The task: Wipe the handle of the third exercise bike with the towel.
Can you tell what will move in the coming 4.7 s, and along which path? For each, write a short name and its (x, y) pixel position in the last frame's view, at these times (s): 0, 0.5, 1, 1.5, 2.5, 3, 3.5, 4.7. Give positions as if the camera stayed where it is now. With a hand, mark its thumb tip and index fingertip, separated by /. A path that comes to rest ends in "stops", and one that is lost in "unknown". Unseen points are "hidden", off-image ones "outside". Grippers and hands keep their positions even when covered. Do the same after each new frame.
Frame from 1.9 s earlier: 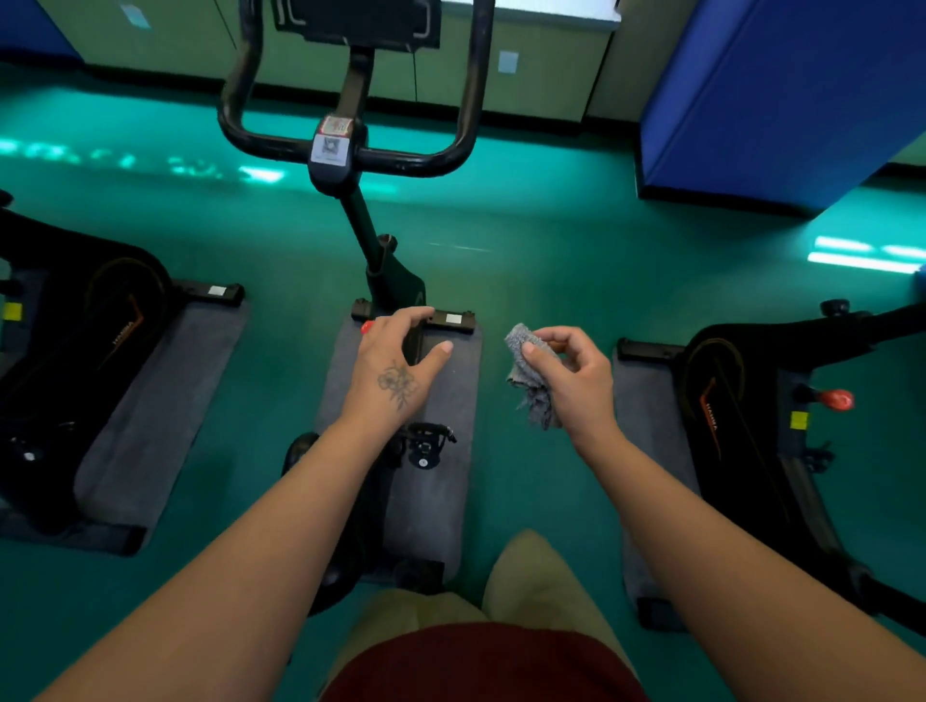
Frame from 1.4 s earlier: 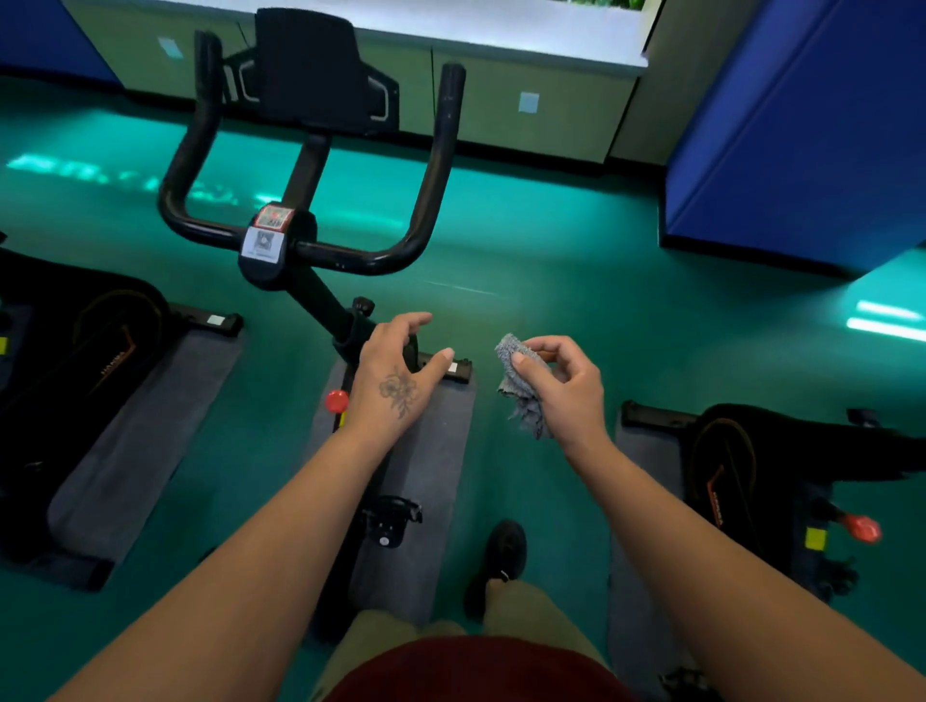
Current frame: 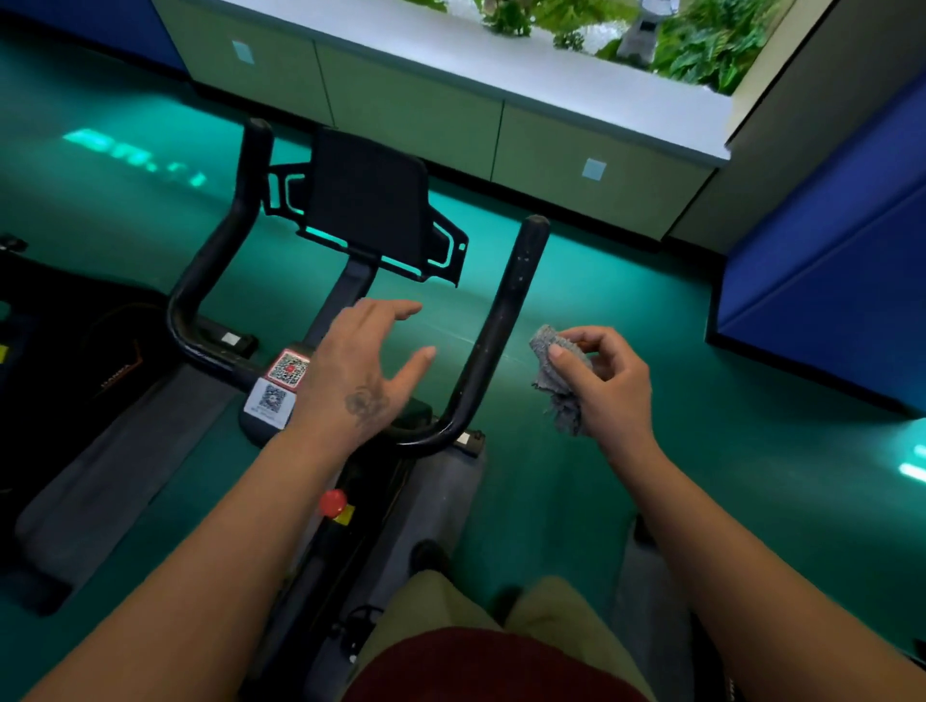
small gray towel: (557, 378) (530, 308) (543, 256) (533, 261) (536, 248) (514, 286) (518, 295) (521, 264)
left hand: (428, 349)/(414, 311) (335, 379)/(328, 355) (324, 366)/(326, 357) (324, 365)/(325, 357) (322, 377)/(323, 355) (325, 373)/(321, 349) (358, 341)/(357, 293) (355, 347)/(356, 324)
right hand: (552, 350)/(563, 344) (525, 284)/(533, 278) (529, 256)/(547, 241) (523, 259)/(532, 242) (518, 245)/(531, 231) (500, 279)/(513, 268) (502, 285)/(516, 276) (500, 256)/(515, 249)

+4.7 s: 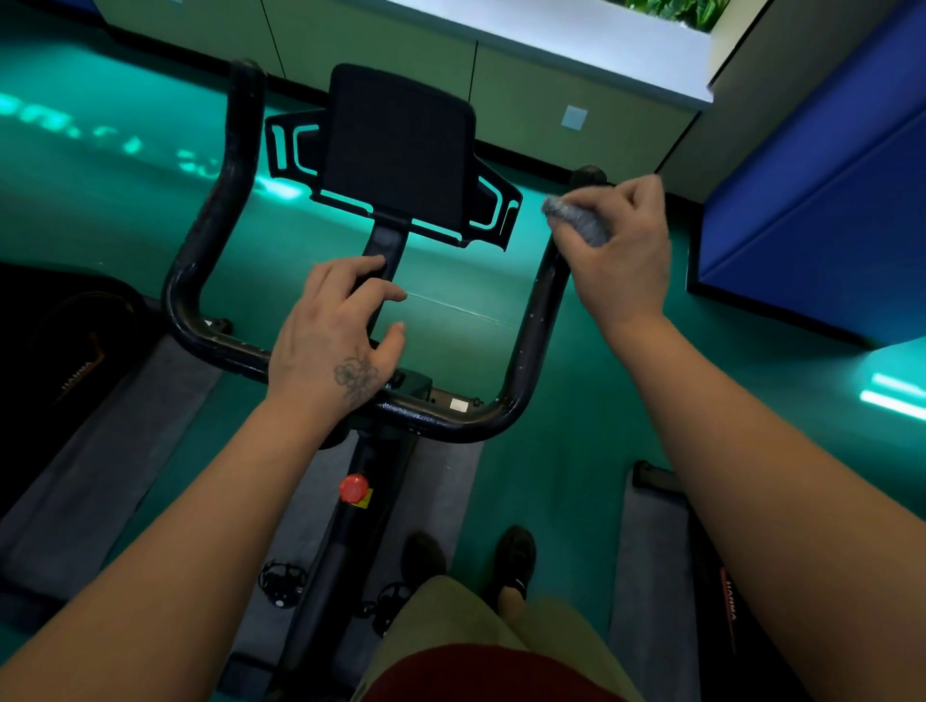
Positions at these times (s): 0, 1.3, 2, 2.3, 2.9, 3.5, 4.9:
small gray towel: (577, 221) (568, 275) (551, 299) (549, 271) (564, 280) (557, 289) (544, 313)
right hand: (555, 213)/(568, 204) (540, 268)/(549, 260) (523, 292)/(535, 286) (525, 264)/(539, 261) (533, 274)/(559, 259) (533, 286)/(547, 273) (521, 313)/(532, 296)

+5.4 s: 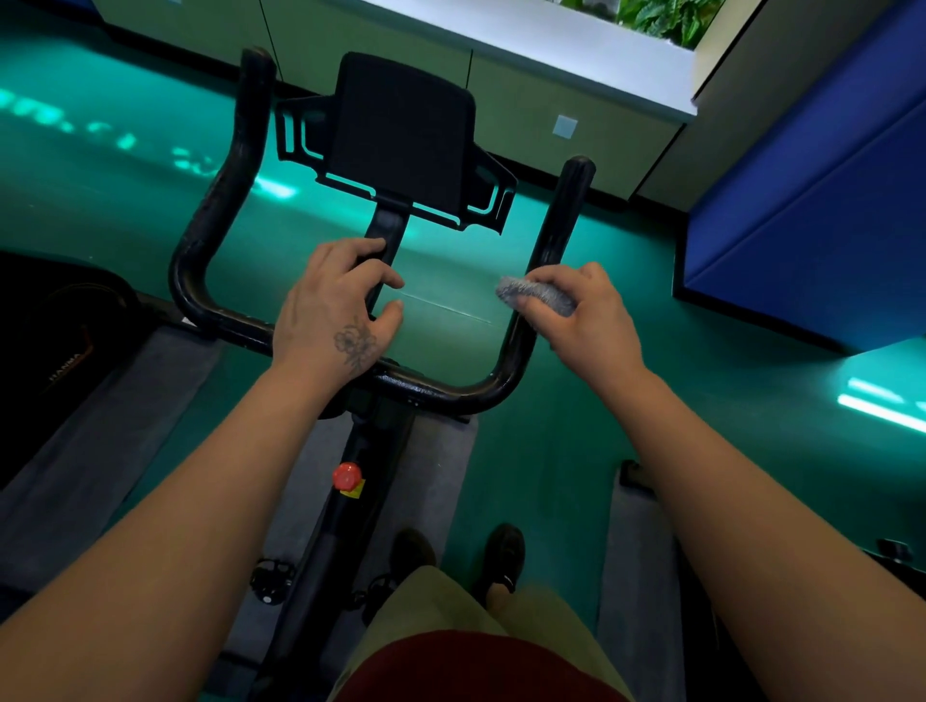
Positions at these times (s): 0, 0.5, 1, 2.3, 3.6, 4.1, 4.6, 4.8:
small gray towel: (535, 295) (521, 336) (528, 344) (539, 341) (506, 397) (516, 385) (505, 401) (466, 409)
left hand: (394, 307)/(392, 290) (388, 316)/(384, 292) (386, 320)/(384, 297) (395, 355)/(367, 308) (382, 361)/(360, 309) (377, 362)/(360, 310) (364, 356)/(360, 307) (363, 357)/(359, 309)
right hand: (515, 297)/(526, 279) (502, 336)/(512, 319) (510, 346)/(517, 327) (520, 343)/(526, 326) (489, 399)/(497, 379) (500, 389)/(505, 366) (492, 401)/(495, 378) (455, 415)/(461, 392)

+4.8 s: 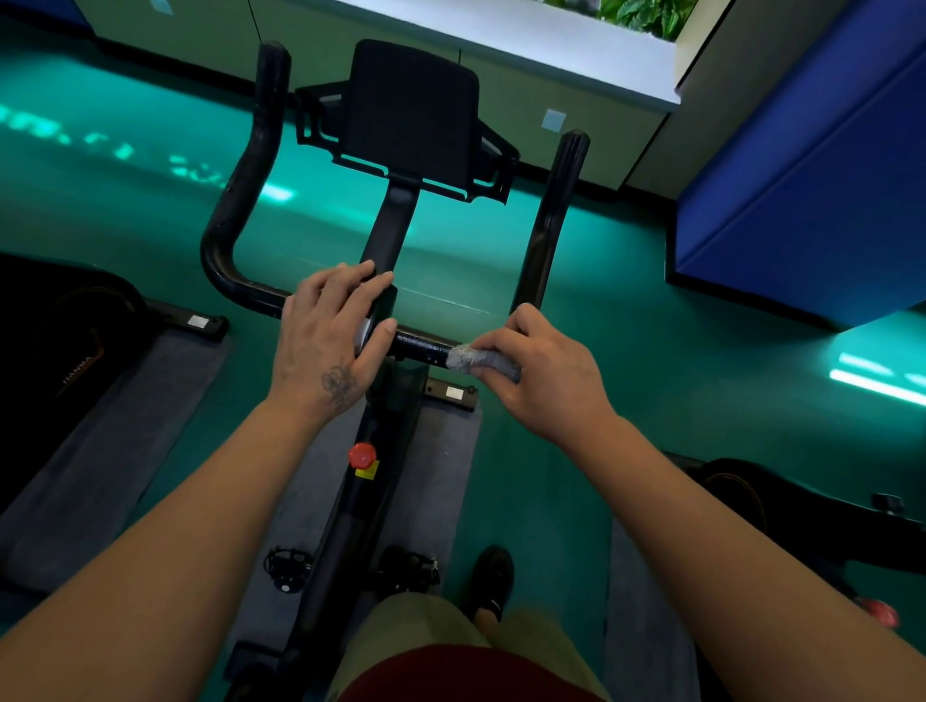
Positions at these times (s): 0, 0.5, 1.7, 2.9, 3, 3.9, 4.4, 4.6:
small gray towel: (483, 362) (495, 360) (481, 354) (411, 342) (419, 345) (431, 346) (415, 338) (481, 316)
left hand: (386, 319)/(380, 275) (378, 315)/(380, 276) (368, 317)/(371, 274) (360, 321)/(369, 275) (360, 322)/(369, 276) (358, 320)/(367, 275) (360, 320)/(369, 275) (366, 318)/(370, 276)
right hand: (473, 367)/(478, 347) (485, 369)/(488, 346) (467, 367)/(478, 332) (398, 355)/(409, 332) (407, 355)/(414, 332) (421, 353)/(416, 330) (397, 343)/(404, 318) (463, 324)/(472, 302)

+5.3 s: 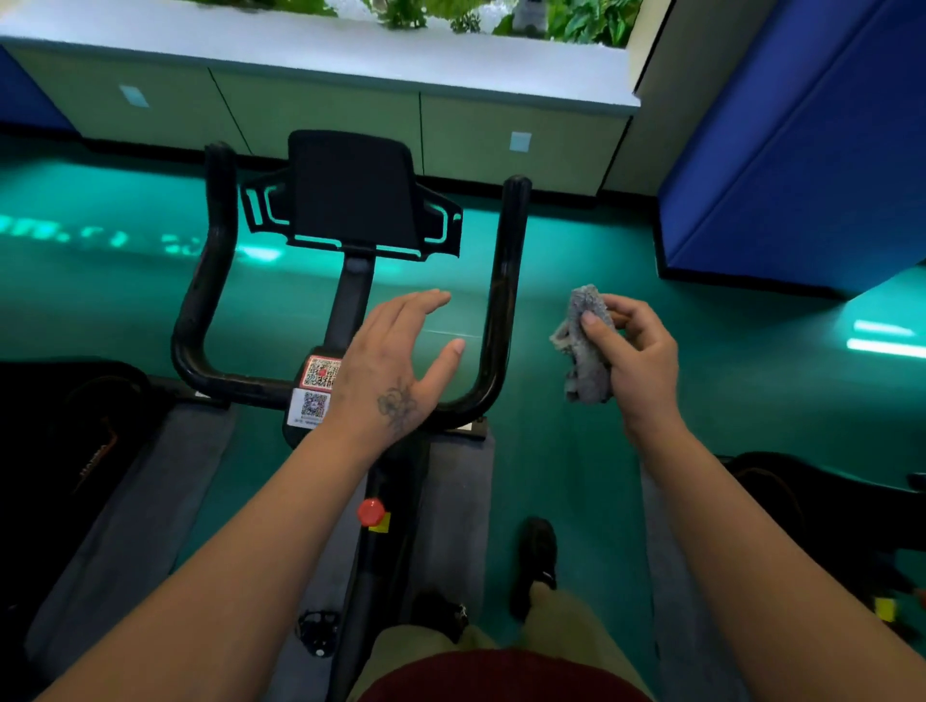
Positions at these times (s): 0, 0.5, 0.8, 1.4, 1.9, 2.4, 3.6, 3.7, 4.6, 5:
small gray towel: (584, 344) (553, 287) (547, 246) (538, 227) (540, 223) (535, 248) (527, 289) (526, 280) (528, 277) (521, 329)
left hand: (455, 339)/(443, 297) (533, 253)/(530, 211) (526, 225)/(528, 175) (521, 222)/(524, 172) (518, 236)/(522, 173) (521, 245)/(520, 171) (507, 273)/(509, 189) (505, 273)/(507, 189) (497, 293)/(504, 218) (503, 303)/(512, 249)
right hand: (586, 319)/(593, 307) (557, 267)/(563, 255) (548, 227)/(556, 213) (529, 208)/(534, 194) (532, 202)/(544, 192) (525, 228)/(539, 214) (513, 279)/(526, 258) (513, 268)/(528, 250) (520, 262)/(531, 250) (509, 314)/(524, 306)

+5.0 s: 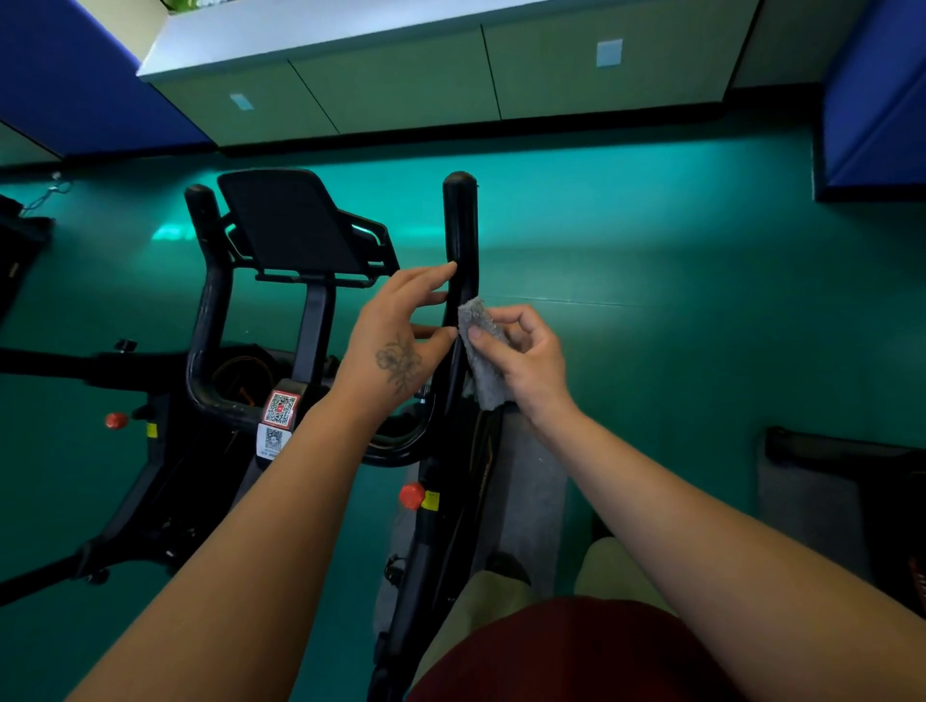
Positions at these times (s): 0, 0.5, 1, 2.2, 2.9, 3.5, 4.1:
small gray towel: (483, 353) (480, 363) (479, 346) (470, 369) (460, 404) (460, 406) (455, 417)
left hand: (452, 329)/(455, 266) (452, 356)/(455, 295) (445, 372)/(450, 304) (434, 405)/(435, 331) (427, 438)/(424, 353) (415, 454)/(414, 378) (398, 459)/(394, 406)
right hand: (470, 335)/(486, 326) (466, 348)/(484, 334) (466, 328)/(485, 318) (453, 341)/(475, 334) (445, 378)/(466, 370) (444, 377)/(465, 373) (441, 389)/(461, 385)

